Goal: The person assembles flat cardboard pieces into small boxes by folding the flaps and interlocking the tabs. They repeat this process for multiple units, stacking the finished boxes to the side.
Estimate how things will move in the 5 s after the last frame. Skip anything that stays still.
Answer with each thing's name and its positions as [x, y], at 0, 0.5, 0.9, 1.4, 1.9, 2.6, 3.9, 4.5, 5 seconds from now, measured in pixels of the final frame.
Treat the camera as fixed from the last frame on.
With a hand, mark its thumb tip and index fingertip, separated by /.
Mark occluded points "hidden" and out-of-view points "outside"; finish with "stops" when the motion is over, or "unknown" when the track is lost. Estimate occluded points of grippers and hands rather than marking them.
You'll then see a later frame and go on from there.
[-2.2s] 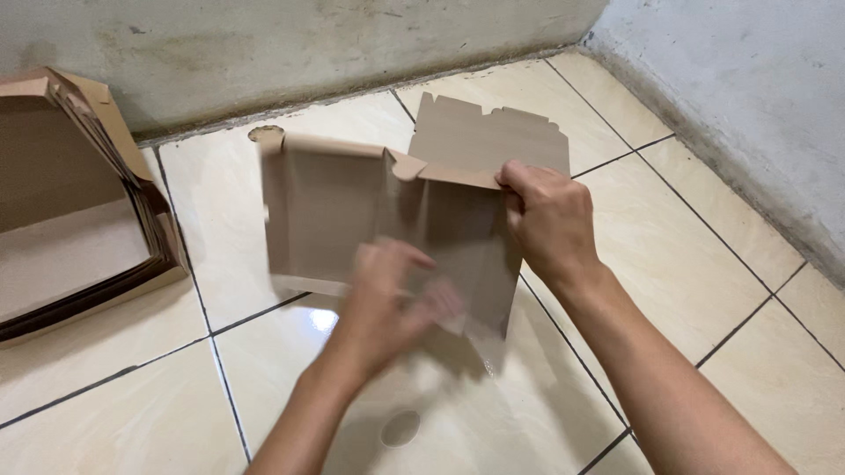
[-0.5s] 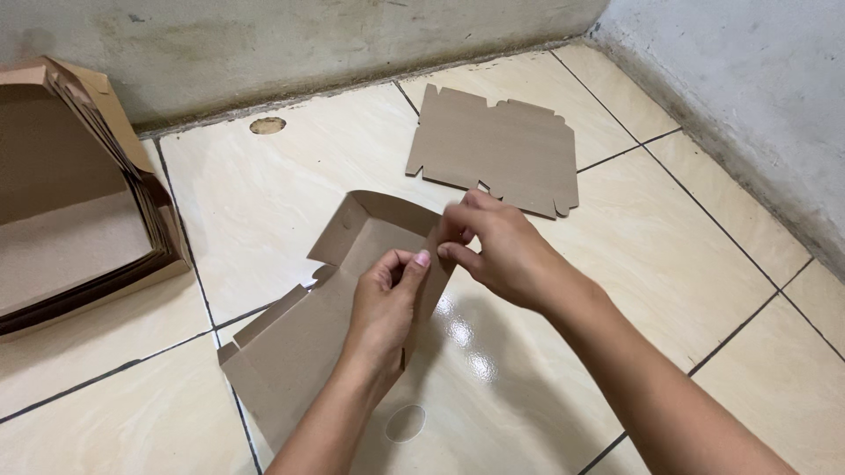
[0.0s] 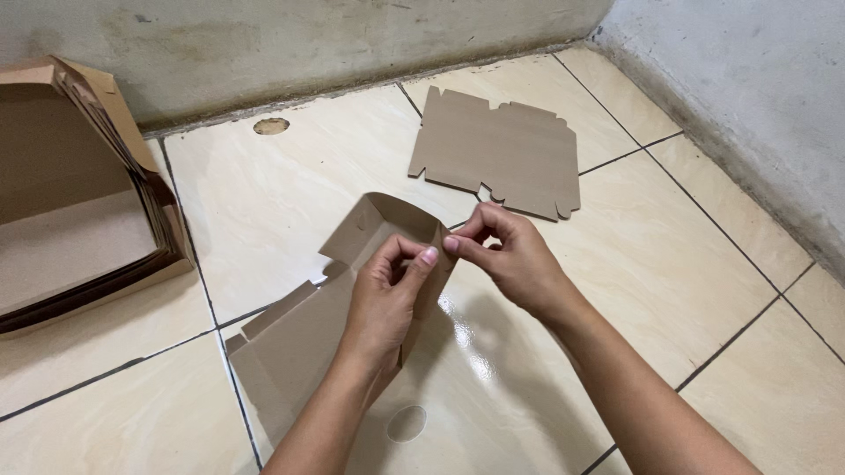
brown cardboard clamshell box: [337, 310] [334, 297] [385, 296] [418, 269] [423, 266] [363, 260] [335, 250] [387, 234] [382, 237]
left hand: [432, 251]/[435, 266] [385, 226]/[394, 235] [405, 236]/[406, 233] [419, 217]/[421, 217] [415, 229]/[422, 234] [447, 236]/[444, 240] [347, 252]/[369, 225] [399, 292]/[397, 274] [400, 287]/[404, 304]
right hand: [445, 239]/[458, 247] [401, 318]/[443, 248] [435, 297]/[444, 263] [464, 253]/[476, 258] [465, 237]/[482, 249] [444, 263]/[449, 216] [387, 305]/[461, 201] [432, 271]/[415, 247] [424, 274]/[442, 277]

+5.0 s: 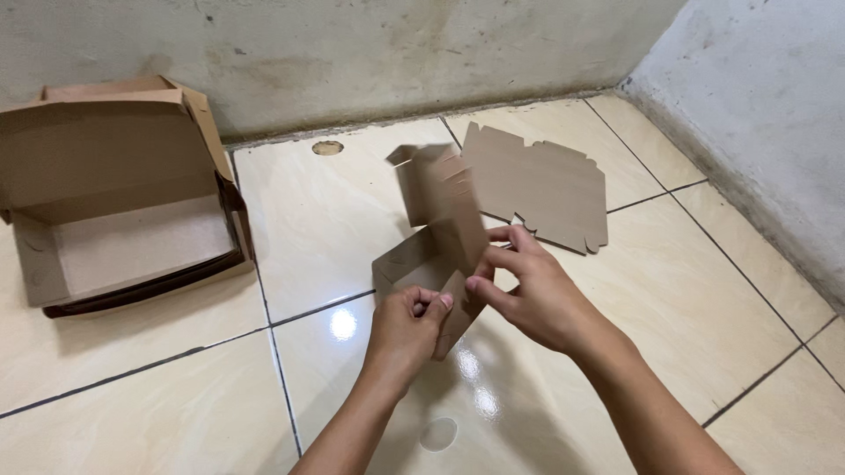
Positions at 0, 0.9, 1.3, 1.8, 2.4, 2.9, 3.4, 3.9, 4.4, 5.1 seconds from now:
brown cardboard clamshell box: [436, 251] [410, 253] [414, 259] [418, 252] [403, 250] [391, 239] [366, 261] [473, 205] [450, 215] [465, 251]
left hand: [446, 296]/[447, 311] [441, 278]/[446, 277] [441, 279]/[442, 285] [437, 275]/[439, 284] [426, 252]/[428, 261] [415, 246]/[419, 250] [452, 267]/[466, 278] [405, 228]/[340, 221] [381, 229]/[419, 235] [360, 246]/[430, 252]
right hand: [474, 283]/[488, 287] [473, 281]/[463, 271] [475, 281]/[460, 277] [466, 273]/[461, 258] [452, 264]/[444, 253] [412, 308]/[435, 232] [429, 312]/[458, 247] [482, 289]/[495, 250] [475, 298]/[462, 282] [538, 202]/[532, 199]

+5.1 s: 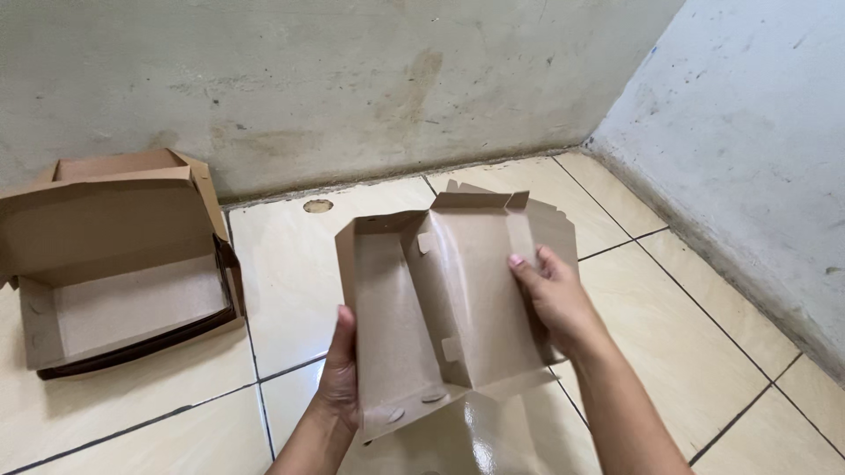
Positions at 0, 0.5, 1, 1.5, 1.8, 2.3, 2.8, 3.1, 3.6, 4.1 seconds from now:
brown cardboard clamshell box: [446, 303] [419, 338] [434, 303] [376, 278] [364, 287] [359, 285] [370, 281] [363, 283] [354, 278] [335, 277]
left hand: [346, 303]/[413, 304] [353, 321]/[427, 317] [340, 279]/[350, 277] [395, 283]/[402, 295] [390, 290]/[389, 307] [402, 302]/[403, 316] [424, 330]/[430, 326] [418, 339]/[420, 344] [406, 318]/[414, 327] [401, 310]/[410, 321]
right hand: [513, 256]/[508, 252] [450, 315]/[437, 323] [513, 275]/[506, 276] [440, 347]/[444, 329] [432, 353]/[429, 337] [421, 344]/[431, 331] [433, 317]/[432, 318] [442, 319]/[433, 326] [426, 307]/[424, 316] [415, 306]/[420, 310]

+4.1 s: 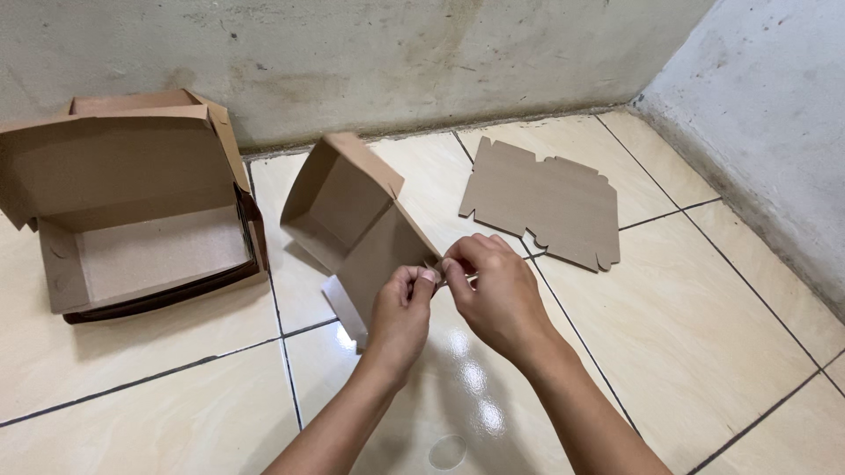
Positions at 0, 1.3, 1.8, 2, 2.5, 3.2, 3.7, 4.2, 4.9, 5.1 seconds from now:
brown cardboard clamshell box: [363, 231] [352, 246] [390, 250] [430, 235] [437, 233] [422, 234] [408, 237] [388, 234] [368, 258] [364, 252]
left hand: [431, 270]/[439, 281] [439, 267]/[447, 265] [482, 306]/[459, 313] [473, 346]/[454, 325] [430, 231]/[434, 242] [426, 235]/[429, 240] [433, 241]/[429, 249] [430, 247]/[426, 257] [435, 246]/[448, 247] [436, 248]/[447, 249]
right hand: [448, 265]/[452, 270] [443, 268]/[452, 257] [497, 226]/[506, 230] [518, 196]/[526, 199] [458, 255]/[485, 229] [458, 238]/[458, 232] [456, 241]/[456, 243] [449, 249]/[450, 245] [455, 258]/[455, 242] [451, 261]/[453, 246]

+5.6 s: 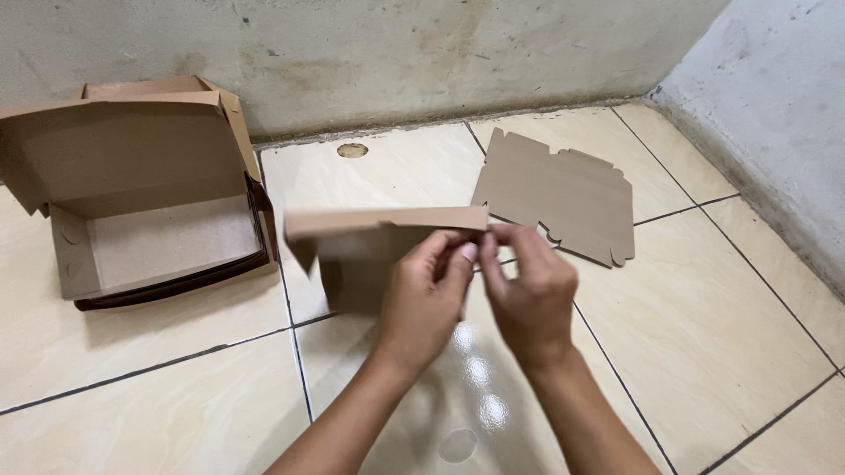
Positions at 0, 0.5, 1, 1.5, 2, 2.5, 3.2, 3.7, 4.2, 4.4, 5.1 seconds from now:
brown cardboard clamshell box: [376, 253] [480, 270] [488, 234] [331, 145] [125, 169] [166, 203] [215, 161] [240, 153] [235, 159] [266, 161] [266, 161]
flat cardboard box blank: [556, 194] [556, 194] [556, 194] [556, 194] [556, 194] [556, 194] [556, 194] [540, 131] [577, 106] [598, 117] [490, 259]
stack of nested cardboard boxes: [148, 194] [148, 194] [148, 194] [148, 194] [148, 194] [150, 193] [217, 145] [246, 140] [244, 145] [269, 148] [269, 148]
left hand: [471, 251]/[480, 250] [471, 278]/[480, 262] [396, 245]/[405, 229] [238, 210]/[223, 193] [53, 252]/[47, 250] [97, 254]/[56, 250] [164, 217]/[136, 208] [187, 218]/[130, 205] [200, 221]/[133, 212] [198, 212]/[134, 201] [384, 308]/[373, 305]
right hand: [490, 239]/[496, 237] [580, 205]/[590, 213] [598, 206]/[602, 216] [434, 175]/[432, 167] [246, 183]/[254, 185] [269, 201]/[275, 204] [480, 229]/[504, 199] [521, 231]/[526, 218] [530, 214]/[525, 212] [506, 238]/[508, 243] [436, 361]/[440, 302]

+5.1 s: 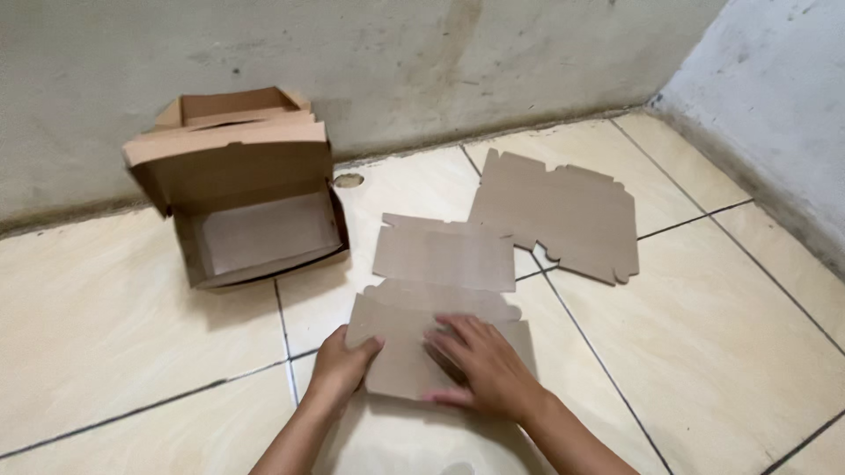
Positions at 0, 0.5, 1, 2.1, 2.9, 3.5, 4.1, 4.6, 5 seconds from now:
flat cardboard box blank: [442, 306] [446, 290] [445, 279] [451, 280] [455, 274] [450, 283] [439, 340] [442, 344] [442, 346]
left hand: [379, 341]/[371, 336] [434, 389]/[423, 336] [409, 348]/[415, 348] [471, 385]/[455, 337] [464, 371]/[416, 324] [452, 385]/[410, 328] [404, 261]/[410, 252] [414, 255]/[412, 242] [415, 267]/[421, 256]
right hand: [429, 397]/[431, 333] [465, 370]/[451, 339] [459, 356]/[459, 351] [472, 356]/[488, 324] [459, 353]/[488, 306] [503, 367]/[544, 316] [448, 254]/[447, 247] [449, 272]/[447, 252] [459, 270]/[455, 260]

